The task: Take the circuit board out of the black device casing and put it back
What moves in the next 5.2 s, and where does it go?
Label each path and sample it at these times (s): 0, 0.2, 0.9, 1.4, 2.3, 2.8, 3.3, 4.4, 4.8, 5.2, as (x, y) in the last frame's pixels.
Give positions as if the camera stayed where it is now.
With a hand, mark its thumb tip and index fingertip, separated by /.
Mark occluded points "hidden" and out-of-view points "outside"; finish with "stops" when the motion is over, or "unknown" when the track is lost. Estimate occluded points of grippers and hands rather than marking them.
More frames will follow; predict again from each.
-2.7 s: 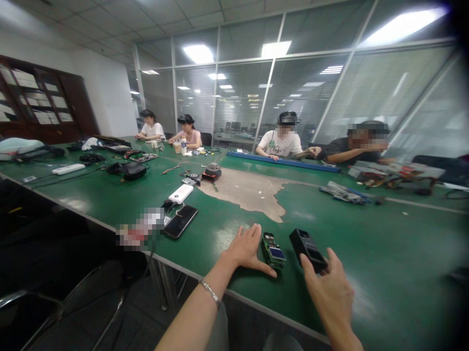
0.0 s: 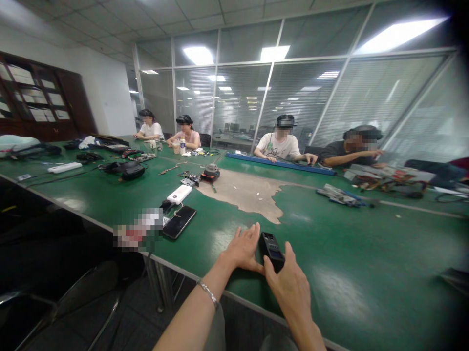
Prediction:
black device casing: (272, 251) (271, 251) (279, 243) (313, 262) (308, 262) (289, 245) (273, 246) (271, 251) (293, 241) (317, 266)
left hand: (265, 272)/(260, 225) (264, 270)/(261, 225) (272, 277)/(261, 224) (273, 277)/(261, 225) (275, 281)/(264, 235) (275, 280)/(264, 235) (270, 274)/(261, 227) (266, 268)/(260, 224) (273, 278)/(259, 223) unknown
right hand: (269, 257)/(289, 244) (267, 259)/(287, 246) (277, 247)/(298, 236) (308, 265)/(333, 261) (302, 268)/(327, 259) (287, 251)/(307, 239) (272, 250)/(290, 237) (268, 257)/(285, 246) (289, 249)/(311, 240) (310, 268)/(338, 267)

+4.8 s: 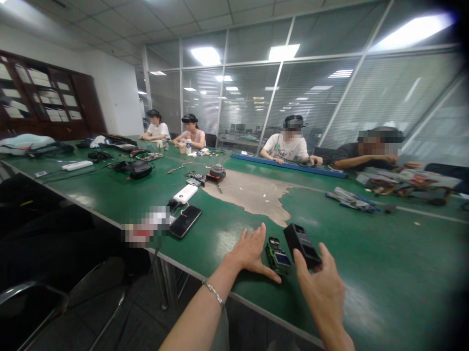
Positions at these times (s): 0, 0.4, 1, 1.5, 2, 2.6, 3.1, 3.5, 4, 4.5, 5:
black device casing: (302, 246) (327, 273) (324, 270) (286, 250) (279, 255) (280, 256) (311, 256) (321, 269) (319, 269) (308, 258) (282, 250)
right hand: (298, 253)/(322, 245) (320, 274)/(350, 275) (319, 272)/(345, 267) (283, 253)/(304, 241) (278, 262)/(296, 249) (277, 260)/(294, 249) (308, 260)/(333, 253) (316, 272)/(342, 268) (312, 274)/(339, 268) (306, 264)/(328, 255) (280, 254)/(299, 242)

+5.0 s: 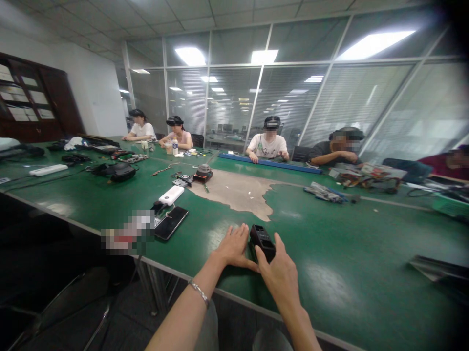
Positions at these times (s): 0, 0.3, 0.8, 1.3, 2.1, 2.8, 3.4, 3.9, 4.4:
black device casing: (262, 243) (261, 248) (261, 250) (262, 249) (286, 254) (283, 247) (264, 245) (267, 242) (261, 241)
right hand: (261, 247)/(278, 234) (260, 254)/(276, 241) (257, 257)/(274, 246) (259, 254)/(273, 244) (282, 259)/(300, 251) (282, 253)/(302, 244) (262, 252)/(278, 238) (266, 248)/(284, 236) (260, 248)/(274, 234)

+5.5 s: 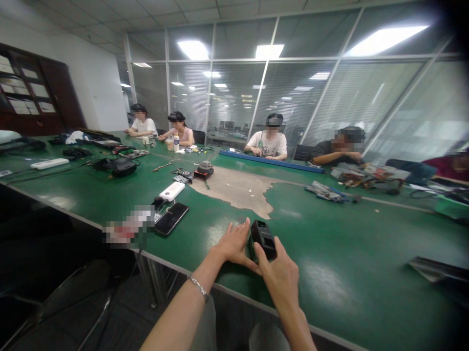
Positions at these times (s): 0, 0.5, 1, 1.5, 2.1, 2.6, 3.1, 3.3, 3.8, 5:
black device casing: (264, 240) (284, 250) (282, 253) (283, 253) (267, 240) (261, 240) (259, 247) (259, 247) (288, 249) (282, 245)
right hand: (259, 245)/(276, 238) (280, 254)/(296, 248) (275, 258)/(298, 251) (279, 259)/(296, 250) (266, 244)/(278, 235) (259, 247)/(271, 237) (253, 254)/(269, 244) (255, 252)/(270, 242) (285, 255)/(301, 247) (279, 253)/(294, 244)

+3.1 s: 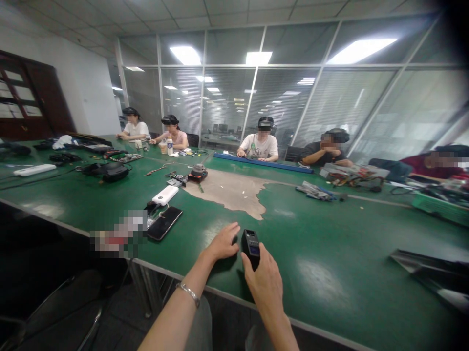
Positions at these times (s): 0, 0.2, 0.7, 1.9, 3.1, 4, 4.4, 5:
black device casing: (251, 248) (252, 248) (279, 249) (273, 244) (251, 250) (280, 251) (280, 255) (278, 254)
left hand: (236, 246)/(242, 228) (241, 247)/(244, 232) (244, 248)/(246, 236) (244, 250)/(247, 240) (240, 248)/(245, 231) stops
right hand: (246, 255)/(261, 244) (247, 253)/(262, 242) (275, 255)/(291, 245) (270, 252)/(284, 243) (248, 257)/(260, 243) (278, 258)/(291, 249) (274, 262)/(294, 251) (274, 258)/(288, 249)

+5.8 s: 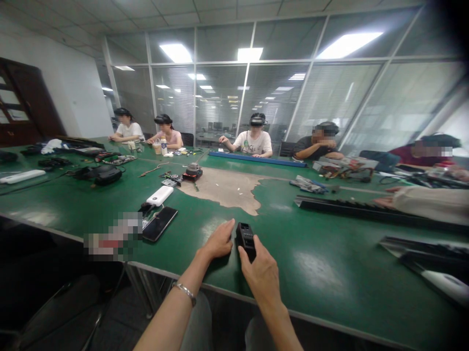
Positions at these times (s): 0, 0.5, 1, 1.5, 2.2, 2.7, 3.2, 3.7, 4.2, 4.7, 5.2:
black device casing: (246, 241) (245, 245) (249, 237) (274, 247) (274, 250) (261, 239) (243, 241) (244, 246) (263, 232) (283, 253) (282, 251)
right hand: (244, 247)/(255, 235) (240, 254)/(256, 238) (247, 242)/(259, 231) (273, 252)/(285, 243) (269, 255)/(286, 243) (258, 246)/(270, 235) (241, 248)/(250, 235) (238, 252)/(253, 236) (262, 239)/(275, 227) (281, 258)/(293, 249) (278, 259)/(293, 247)

